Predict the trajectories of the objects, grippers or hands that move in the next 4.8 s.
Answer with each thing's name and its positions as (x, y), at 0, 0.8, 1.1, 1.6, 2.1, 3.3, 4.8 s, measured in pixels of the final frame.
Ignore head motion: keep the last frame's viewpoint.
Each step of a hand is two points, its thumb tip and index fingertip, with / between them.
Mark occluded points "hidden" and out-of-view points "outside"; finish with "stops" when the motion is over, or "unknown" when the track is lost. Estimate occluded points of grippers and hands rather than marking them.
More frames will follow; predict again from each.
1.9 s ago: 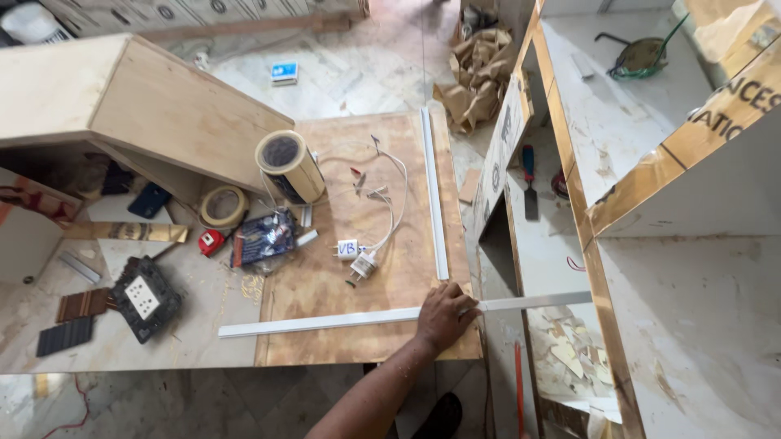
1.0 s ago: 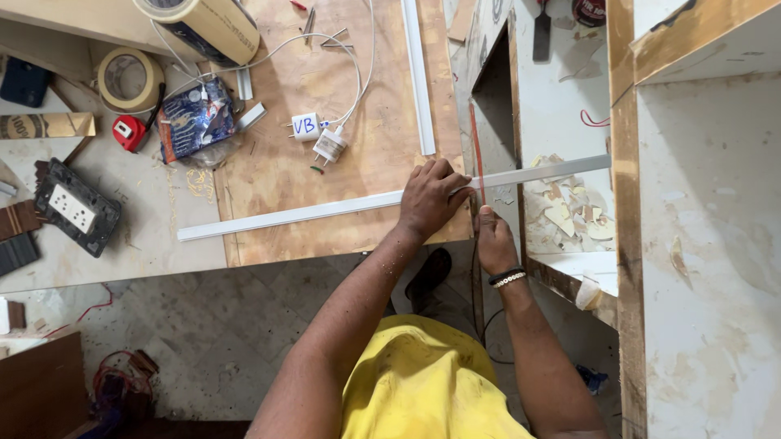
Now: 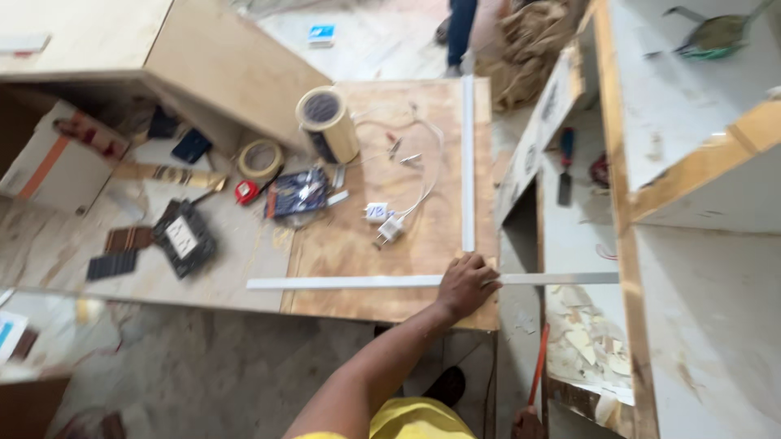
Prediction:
red hacksaw blade: (539, 366) (522, 277) (519, 276) (517, 277) outside (517, 271) (525, 270)
right hand: (523, 389)/(508, 405) (526, 324)/(515, 344) (525, 323)/(513, 344) (520, 322)/(510, 343) outside (524, 311)/(514, 333) (532, 311)/(521, 337)

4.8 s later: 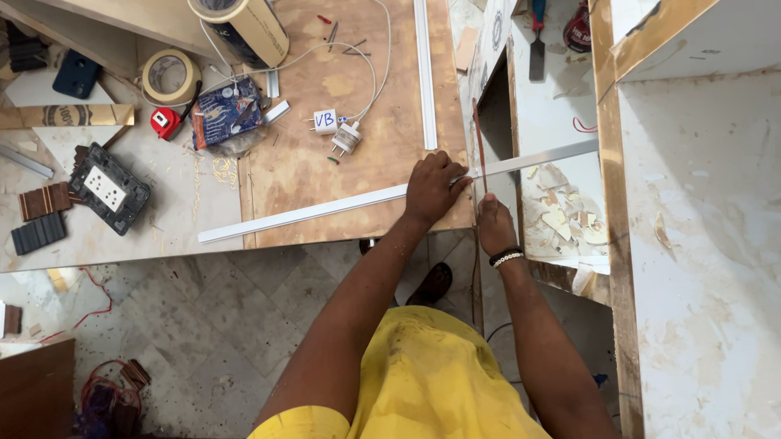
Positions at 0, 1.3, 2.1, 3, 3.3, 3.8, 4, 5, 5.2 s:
red hacksaw blade: (481, 151) (474, 147) (511, 171) (528, 212) (524, 200) (508, 203) (516, 206) (529, 155) (548, 153)
long white aluminium profile strip: (402, 190) (404, 185) (403, 200) (410, 183) (405, 177) (397, 171) (396, 165) (406, 168) (402, 173)
left hand: (471, 181)/(463, 173) (470, 176)/(464, 168) (467, 193)/(460, 185) (473, 171)/(466, 163) (468, 167)/(461, 157) (461, 156)/(453, 149) (456, 154)/(451, 147) (473, 160)/(467, 150) (469, 163)/(462, 156)
right hand: (492, 193)/(484, 221) (483, 190)/(474, 209) (510, 189)/(496, 193) (515, 242)/(507, 242) (508, 229)/(502, 233) (486, 220)/(477, 221) (485, 218)/(481, 220) (510, 198)/(500, 197) (526, 199)/(516, 197)

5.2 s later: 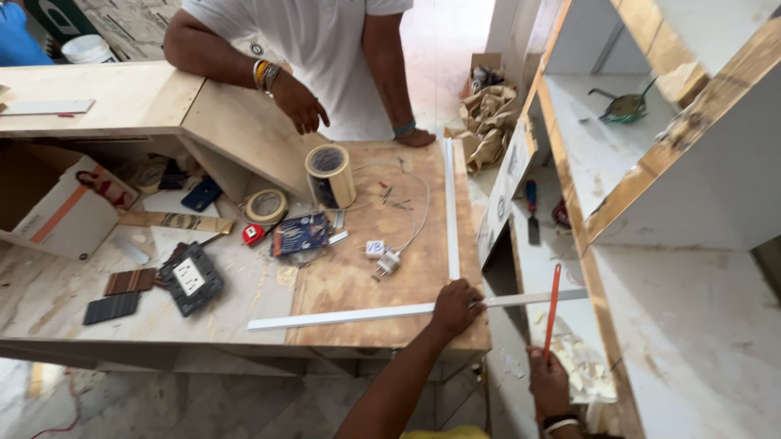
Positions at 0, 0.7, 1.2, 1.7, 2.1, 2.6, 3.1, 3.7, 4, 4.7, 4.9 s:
red hacksaw blade: (552, 312) (532, 326) (534, 301) (550, 352) (539, 339) (526, 323) (516, 320) (530, 324) (517, 319) (507, 307) (508, 318)
long white aluminium profile strip: (427, 309) (418, 302) (417, 300) (432, 313) (429, 319) (430, 321) (427, 321) (437, 314) (439, 316) (441, 323) (441, 323)
left hand: (485, 308)/(479, 302) (477, 309)/(469, 302) (475, 307)/(468, 299) (487, 322)/(480, 313) (483, 327)/(477, 320) (485, 327)/(479, 317) (483, 326)/(478, 317) (496, 323)/(489, 312) (501, 322)/(495, 314) (502, 328)/(495, 322) (503, 331)/(495, 325)
right hand: (536, 351)/(527, 350) (518, 362)/(512, 361) (522, 338)/(507, 338) (521, 373)/(514, 368) unknown

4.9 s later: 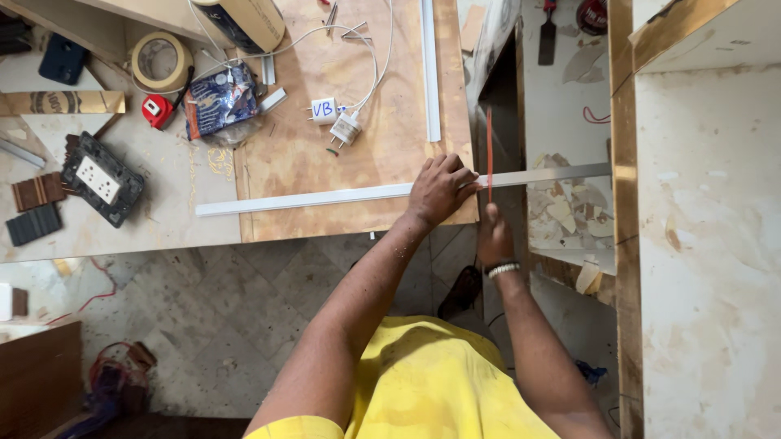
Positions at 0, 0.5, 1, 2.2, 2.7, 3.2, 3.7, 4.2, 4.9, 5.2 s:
red hacksaw blade: (489, 156) (508, 247) (512, 161) (488, 155) (490, 169) (528, 262) (503, 163) (497, 172) (488, 173) (503, 256)
long white aluminium profile strip: (405, 189) (405, 189) (398, 189) (411, 193) (407, 195) (414, 195) (406, 199) (412, 204) (413, 208) (411, 199)
left hand: (480, 187)/(471, 180) (473, 187)/(466, 176) (464, 184)/(458, 176) (479, 187)/(471, 180) (475, 191)/(466, 184) (485, 190)/(476, 184) (478, 191)/(471, 184) (484, 196)/(476, 188) stops
right hand: (491, 215)/(485, 227) (511, 278)/(498, 291) (509, 212)/(495, 223) (495, 200)/(489, 224) (488, 216)/(487, 235) (523, 299)/(520, 316) (511, 208)/(502, 229) (505, 216)/(498, 240) (496, 220)/(492, 237) (521, 297)/(513, 316)

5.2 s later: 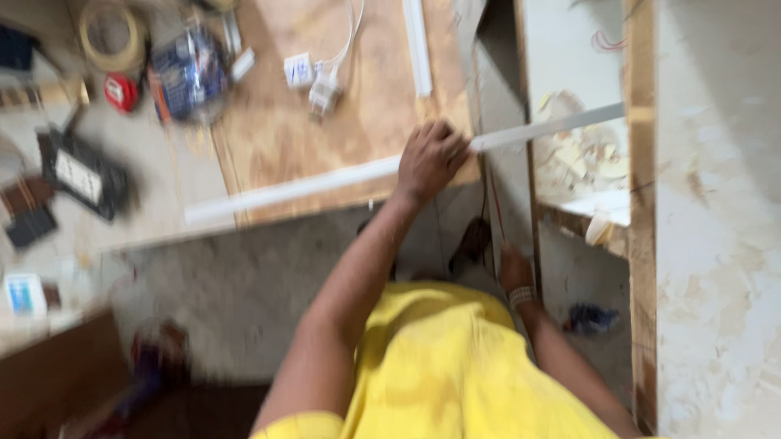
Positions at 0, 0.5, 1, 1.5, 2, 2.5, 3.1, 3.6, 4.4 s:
red hacksaw blade: (499, 213) (495, 143) (483, 126) (486, 123) (484, 127) (481, 122) (517, 277) (497, 127) (486, 127)
right hand: (516, 254)/(509, 272) (502, 193)/(497, 214) (495, 174)/(489, 197) (494, 173)/(488, 195) (492, 174)/(487, 194) (492, 171)/(487, 195) (520, 312)/(517, 319) (506, 181)/(498, 206) (497, 178)/(489, 207)

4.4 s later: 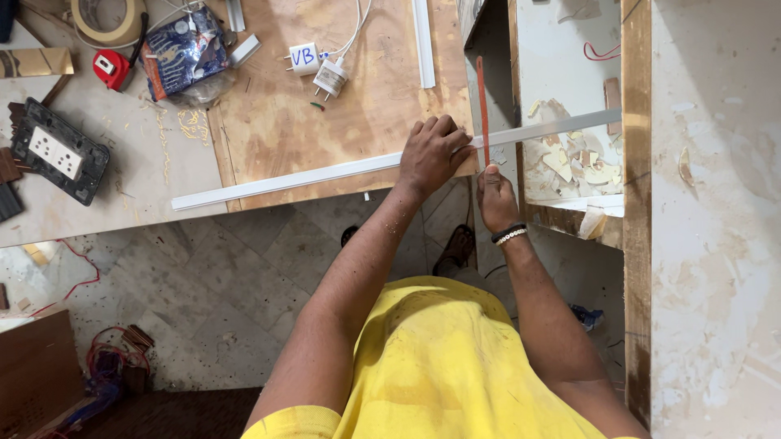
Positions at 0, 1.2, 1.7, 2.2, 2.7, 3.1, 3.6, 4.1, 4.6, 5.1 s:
red hacksaw blade: (483, 112) (517, 213) (493, 108) (482, 104) (477, 105) (475, 103) (484, 231) (503, 144) (492, 105) (484, 100)
right hand: (494, 164)/(485, 194) (509, 256)/(504, 268) (502, 161)/(493, 187) (491, 158)/(484, 185) (490, 155)/(483, 181) (488, 151)/(481, 180) (488, 244)/(489, 247) (500, 201)/(487, 213) (497, 163)/(492, 159) (490, 156)/(490, 157)

